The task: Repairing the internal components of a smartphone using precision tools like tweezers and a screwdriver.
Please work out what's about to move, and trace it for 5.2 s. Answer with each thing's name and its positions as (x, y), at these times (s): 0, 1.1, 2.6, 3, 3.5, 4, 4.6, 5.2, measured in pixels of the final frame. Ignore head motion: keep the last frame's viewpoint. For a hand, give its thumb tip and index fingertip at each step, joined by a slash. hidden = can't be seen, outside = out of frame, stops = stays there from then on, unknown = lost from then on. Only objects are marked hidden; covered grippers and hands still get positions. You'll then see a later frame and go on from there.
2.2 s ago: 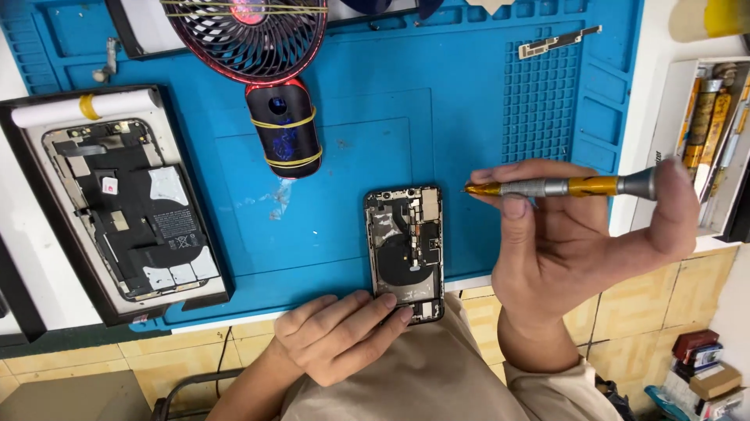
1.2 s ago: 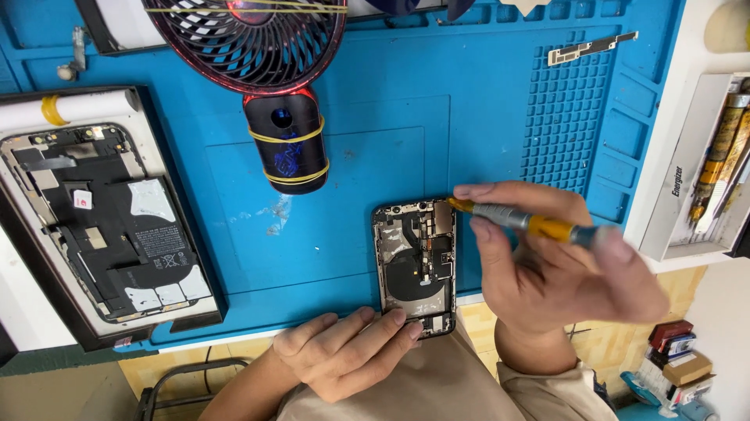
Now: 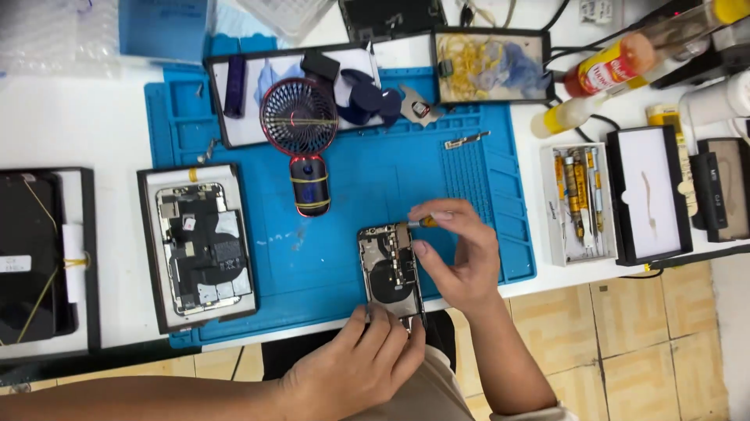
yellow and silver precision screwdriver: (427, 221) (428, 209) (523, 204) (524, 217) (504, 206) (516, 208) (503, 197) (499, 195)
left hand: (407, 356)/(419, 327) (410, 325)/(408, 308) (405, 341)/(418, 318) stops
right hand: (417, 241)/(434, 218) (416, 222)/(448, 199) (506, 200)/(495, 187) (511, 213)/(497, 200) (500, 197)/(476, 189) (513, 198)/(488, 189) (502, 185)/(476, 179) (492, 188)/(473, 178)

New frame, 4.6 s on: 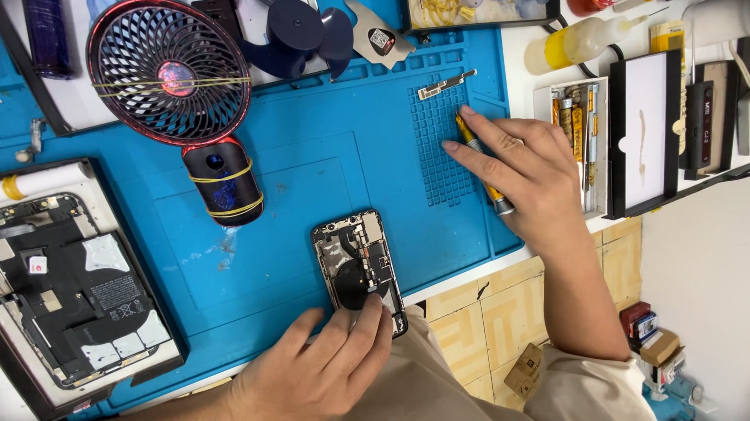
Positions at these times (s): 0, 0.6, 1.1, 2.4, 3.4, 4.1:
yellow and silver precision screwdriver: (483, 164) (479, 163) (474, 166) (495, 170) (425, 211) (407, 225)
left hand: (379, 355)/(389, 320) (379, 356)/(387, 321) (379, 347)/(386, 319) (376, 348)/(385, 322) (380, 340)/(379, 314) (382, 345)/(381, 317)
right hand: (480, 146)/(449, 142) (470, 153)/(445, 142) (461, 151)/(444, 139) (473, 165)/(466, 151) (409, 222)/(460, 202) (397, 228)/(435, 227)

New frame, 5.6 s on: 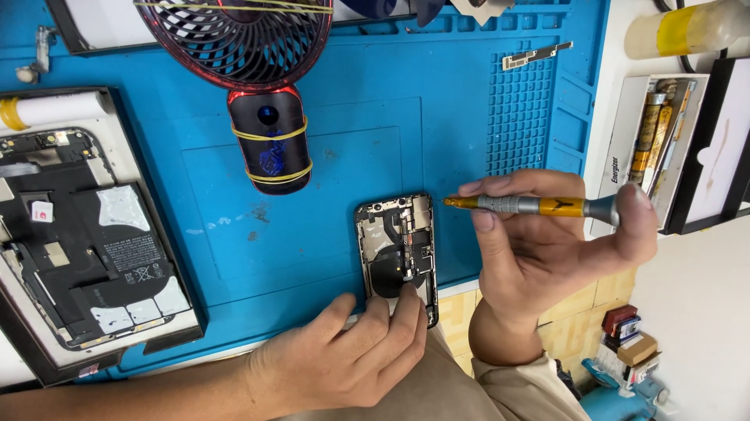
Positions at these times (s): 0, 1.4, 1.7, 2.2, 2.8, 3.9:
yellow and silver precision screwdriver: (533, 206) (553, 255) (574, 195) (570, 165) (565, 159) (669, 260)
right hand: (481, 200)/(615, 194) (513, 226)/(527, 220) (557, 174)/(542, 161) (564, 144)/(541, 129) (557, 145)/(533, 125) (625, 239)/(634, 225)

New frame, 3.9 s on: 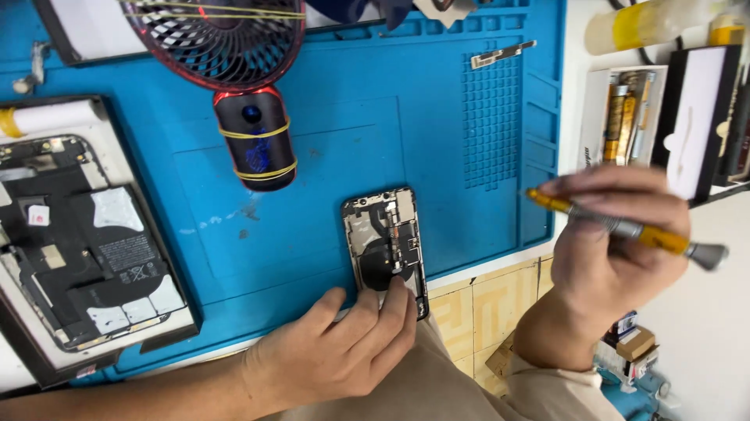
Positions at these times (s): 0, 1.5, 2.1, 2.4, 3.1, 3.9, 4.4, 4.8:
yellow and silver precision screwdriver: (627, 228) (452, 221) (473, 203) (548, 183) (550, 176) (494, 199) (480, 208) (470, 208)
left hand: (403, 332)/(407, 305) (409, 327)/(401, 302) (399, 326)/(402, 299) (409, 329)/(408, 302) (407, 335)/(410, 306) (412, 325)/(408, 301) stops
right hand: (586, 213)/(595, 200) (443, 225)/(488, 255) (463, 189)/(522, 209) (488, 188)/(572, 201) (506, 190)/(617, 178) (465, 205)/(556, 198) (451, 219)/(538, 213) (442, 221)/(525, 213)

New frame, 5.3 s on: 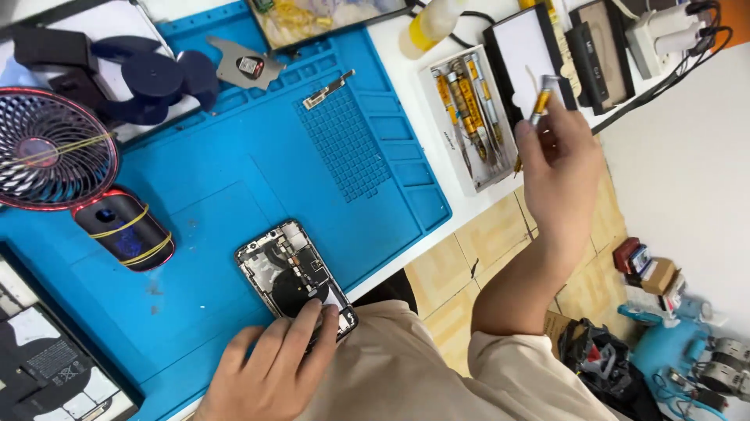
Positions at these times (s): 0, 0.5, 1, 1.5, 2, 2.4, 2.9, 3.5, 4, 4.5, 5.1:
yellow and silver precision screwdriver: (536, 119) (485, 122) (499, 111) hidden hidden hidden (499, 94) stops
worn mottled-yellow screwdriver: hidden hidden hidden hidden hidden hidden hidden hidden (486, 116) (408, 214) (315, 240)
left hand: (324, 346)/(334, 313) (341, 335)/(333, 312) (343, 332)/(336, 312) (340, 334)/(333, 309) (339, 333)/(332, 309) (339, 333)/(332, 311) (340, 334)/(332, 311) (343, 338)/(338, 312) (332, 336)/(339, 314) (321, 345)/(330, 321) (324, 336)/(320, 327)
right hand: (526, 124)/(536, 93) (478, 136)/(490, 110) (502, 136)/(499, 111) (509, 104)/(495, 96) (488, 116)/(493, 107) (484, 120)/(494, 119) (475, 136)/(487, 128) (481, 128)/(480, 118) (494, 131)/(487, 111) (384, 213)/(454, 174) (314, 242)/(327, 241)

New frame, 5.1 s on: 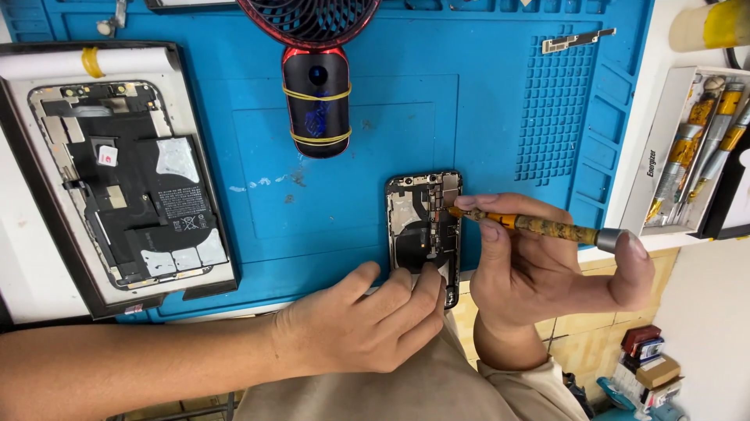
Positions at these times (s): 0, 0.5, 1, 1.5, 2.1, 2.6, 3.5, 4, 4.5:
worn mottled-yellow screwdriver: (537, 226) (491, 253) (497, 264) (515, 256) (527, 241) (521, 243) (546, 236) (632, 209) (610, 179)
left hand: (439, 312)/(427, 296) (434, 318)/(435, 291) (438, 319)/(445, 291) (440, 316)/(445, 292) (444, 313)/(431, 292) (446, 315)/(432, 293) (446, 315)/(432, 293) (423, 321)/(441, 295) (427, 317)/(445, 294)
right hand: (502, 218)/(609, 250) (463, 227)/(536, 292) (434, 240)/(502, 263) (486, 236)/(566, 296) (493, 228)/(585, 265) (488, 225)/(584, 278) (502, 222)/(630, 270) (593, 177)/(607, 167) (584, 160)/(574, 145)

